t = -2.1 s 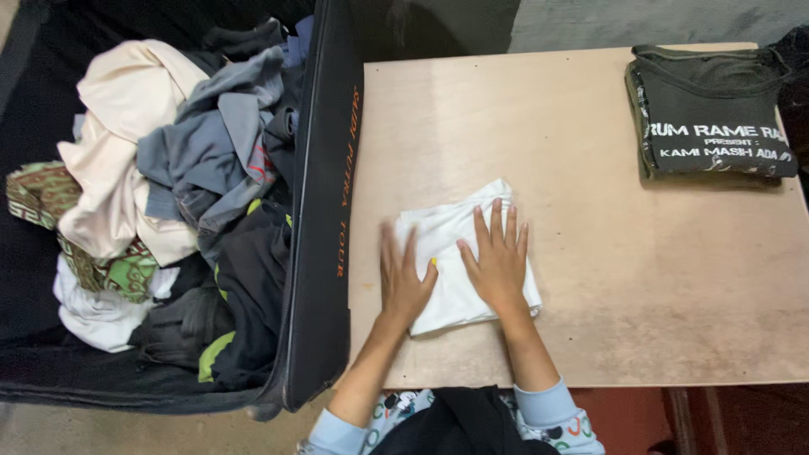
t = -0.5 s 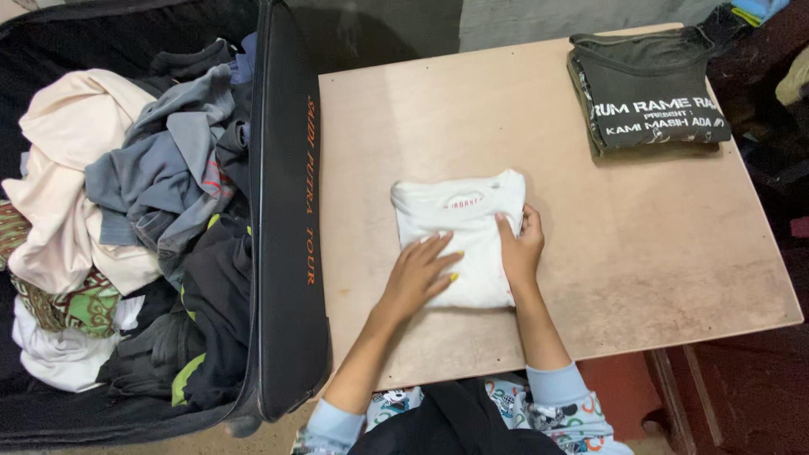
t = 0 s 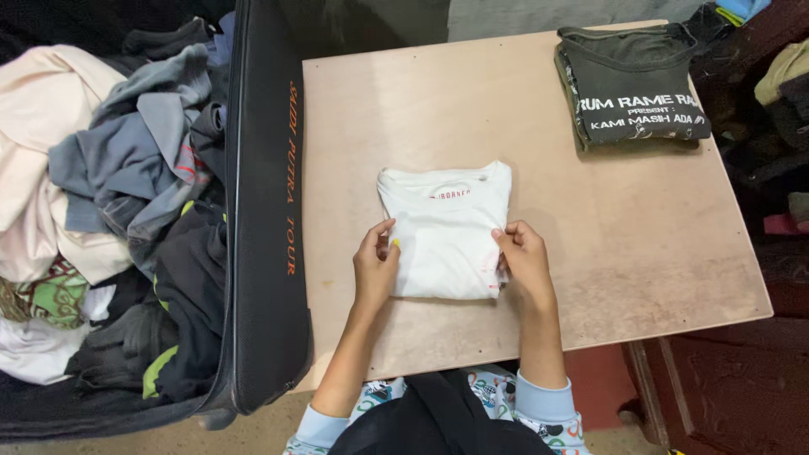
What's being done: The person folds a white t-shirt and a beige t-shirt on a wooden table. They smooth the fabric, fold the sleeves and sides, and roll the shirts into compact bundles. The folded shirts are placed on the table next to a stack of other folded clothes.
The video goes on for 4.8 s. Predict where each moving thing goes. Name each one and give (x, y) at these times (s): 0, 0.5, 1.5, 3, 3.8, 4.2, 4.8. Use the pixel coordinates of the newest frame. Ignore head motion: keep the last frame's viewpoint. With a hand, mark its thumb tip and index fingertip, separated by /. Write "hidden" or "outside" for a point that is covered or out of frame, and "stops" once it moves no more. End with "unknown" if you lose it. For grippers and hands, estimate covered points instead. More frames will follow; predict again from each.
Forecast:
white t-shirt: (445, 234) (443, 234) (459, 240) (470, 243) (471, 244) (473, 242) (480, 244)
left hand: (394, 245)/(391, 222) (389, 268)/(377, 236) (519, 203)/(519, 176) (477, 164)/(491, 159) (494, 178)/(509, 159) (505, 178)/(509, 177) (485, 171)/(486, 168)
right hand: (494, 232)/(496, 237) (503, 276)/(507, 264) (519, 295)/(535, 282) (533, 276)/(534, 271) (535, 276)/(536, 273) (534, 275)/(537, 272) (547, 279)/(557, 278)

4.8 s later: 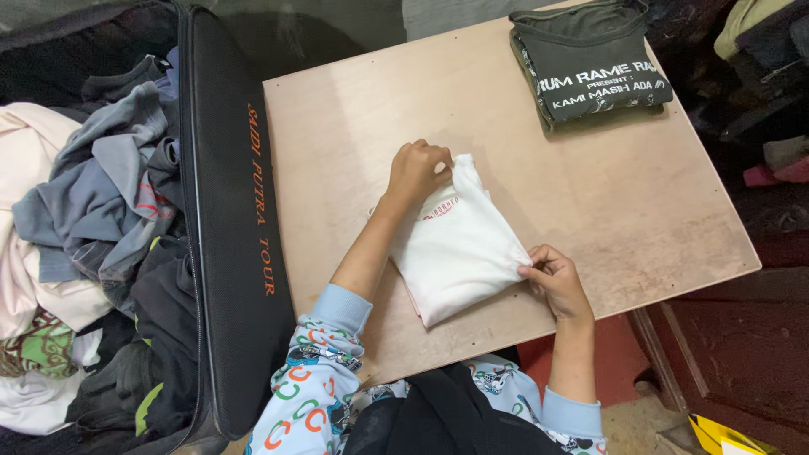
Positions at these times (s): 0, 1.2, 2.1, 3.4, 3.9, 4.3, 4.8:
white t-shirt: (451, 243) (428, 245) (425, 241) (426, 237) (424, 237) (426, 235) (427, 248)
left hand: (447, 170)/(447, 167) (378, 214)/(371, 217) (368, 255)/(361, 246) (363, 304)/(357, 282) (375, 272)/(368, 261) (369, 273)/(363, 264) (385, 287)/(380, 281)
right hand: (521, 269)/(531, 267) (476, 217)/(478, 223) (480, 250)/(482, 266) (480, 300)/(492, 302) (468, 265)/(476, 260) (476, 267)/(483, 258) (482, 270)/(486, 257)

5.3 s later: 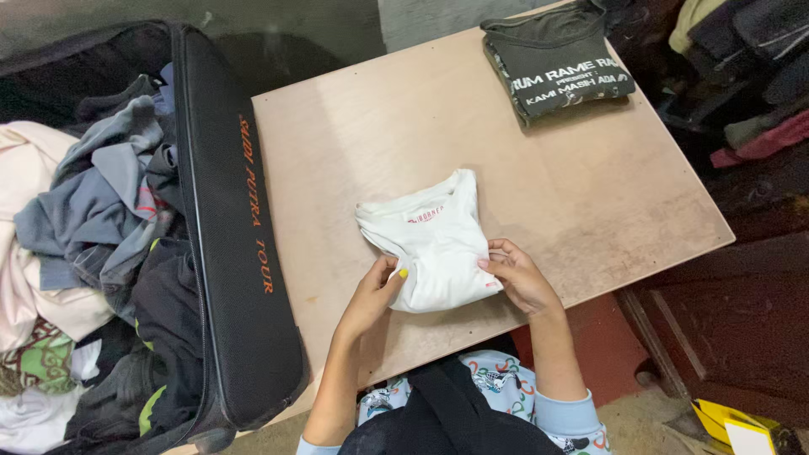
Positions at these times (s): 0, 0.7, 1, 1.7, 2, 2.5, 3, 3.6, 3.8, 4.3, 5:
white t-shirt: (432, 248) (502, 226) (474, 109) (463, 103) (462, 89) (460, 93) (456, 104) (446, 82) stops
beige long-sleeved t-shirt with blue print: (15, 215) (15, 215) (15, 215) (15, 215) (15, 215) (15, 215) (15, 215) (15, 215) (15, 215) (15, 215) (66, 183)
left hand: (406, 273)/(407, 269) (444, 222)/(443, 213) (428, 132)/(424, 122) (461, 137)/(451, 109) (462, 119)/(454, 91) (452, 125)/(446, 99) (426, 143)/(415, 134) (404, 177)/(398, 172) (375, 205)/(371, 200) (28, 283)/outside (123, 277)/(90, 270)
right hand: (483, 262)/(482, 248) (566, 217)/(562, 202) (537, 105)/(539, 92) (471, 128)/(476, 102) (473, 110)/(479, 85) (467, 121)/(474, 96) (464, 85)/(469, 63) (391, 119)/(391, 95) (341, 144)/(341, 123) (141, 208)/(125, 191) (115, 238)/(35, 225)

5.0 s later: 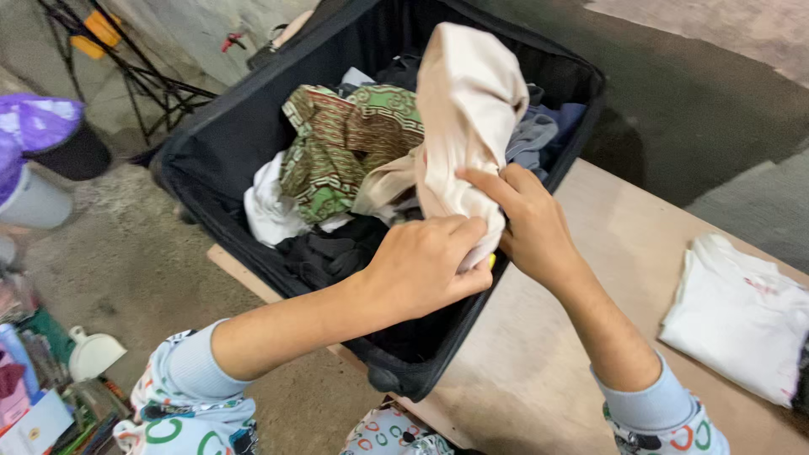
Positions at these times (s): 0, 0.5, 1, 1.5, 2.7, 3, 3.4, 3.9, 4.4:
beige long-sleeved t-shirt with blue print: (461, 133) (621, 256) (676, 318) outside (728, 424) outside (663, 444) (673, 452) outside
left hand: (488, 266)/(474, 239) (473, 271)/(483, 221) (510, 217)/(500, 210) (546, 407)/(545, 374) (575, 406)/(579, 388) (556, 446)/(552, 440) (538, 343)/(542, 322) (567, 348)/(572, 340) (534, 369)/(542, 373)
right hand: (483, 218)/(469, 174) (759, 349)/(768, 280) outside outside outside outside outside outside outside

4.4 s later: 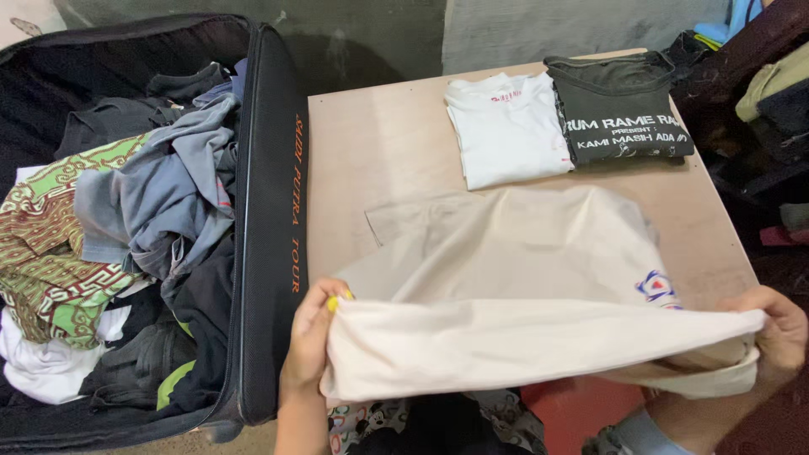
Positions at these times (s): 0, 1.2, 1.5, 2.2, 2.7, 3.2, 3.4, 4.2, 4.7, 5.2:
beige long-sleeved t-shirt with blue print: (531, 297) (541, 302) (536, 376) (480, 189) (479, 187) (480, 183) (478, 185) (481, 200) (478, 200) (476, 227)
left hand: (337, 298)/(347, 295) (355, 289)/(370, 285) (327, 427)/(357, 415) (388, 267)/(354, 230) (360, 242)/(359, 222) (366, 270)/(369, 237) (350, 249)/(353, 224) (378, 281)/(349, 239) (395, 281)/(391, 269) (387, 327)/(386, 318)
right hand: (746, 291)/(729, 294) (662, 289)/(663, 268) (704, 234)/(719, 212) (554, 266)/(558, 258) (518, 274)/(526, 254) (596, 256)/(601, 271) (539, 265)/(536, 265) (586, 344)/(570, 341) (510, 275)/(524, 256) (492, 286)/(497, 255)

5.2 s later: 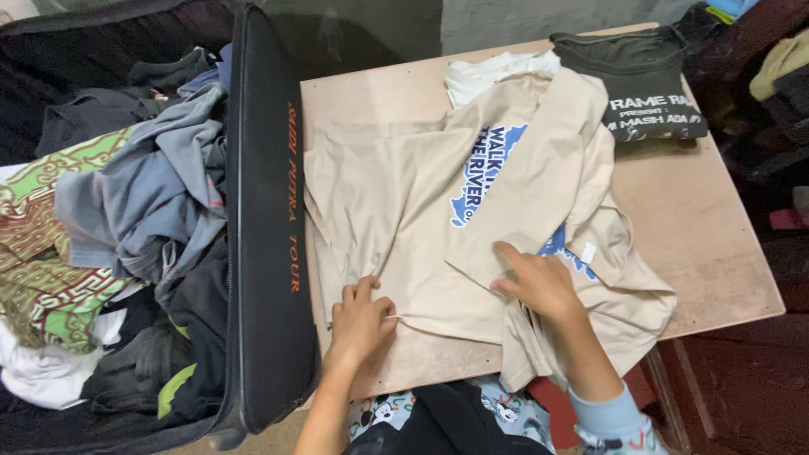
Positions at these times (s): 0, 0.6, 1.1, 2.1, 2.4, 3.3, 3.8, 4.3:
beige long-sleeved t-shirt with blue print: (480, 221) (466, 226) (478, 221) (487, 210) (485, 209) (493, 210) (499, 210) (511, 190)
left hand: (391, 326)/(389, 316) (388, 335)/(391, 319) (383, 309)/(384, 294) (399, 234)/(395, 227) (375, 254)/(365, 238) (390, 320)/(382, 270) (375, 341)/(382, 294) (413, 248)/(397, 209)
right hand: (498, 282)/(503, 249) (539, 117)/(558, 55) (548, 336)/(542, 304) (628, 198)/(664, 155) (581, 249)/(592, 225) (620, 240)/(634, 223) (701, 249)/(698, 250) (639, 196)/(715, 190)

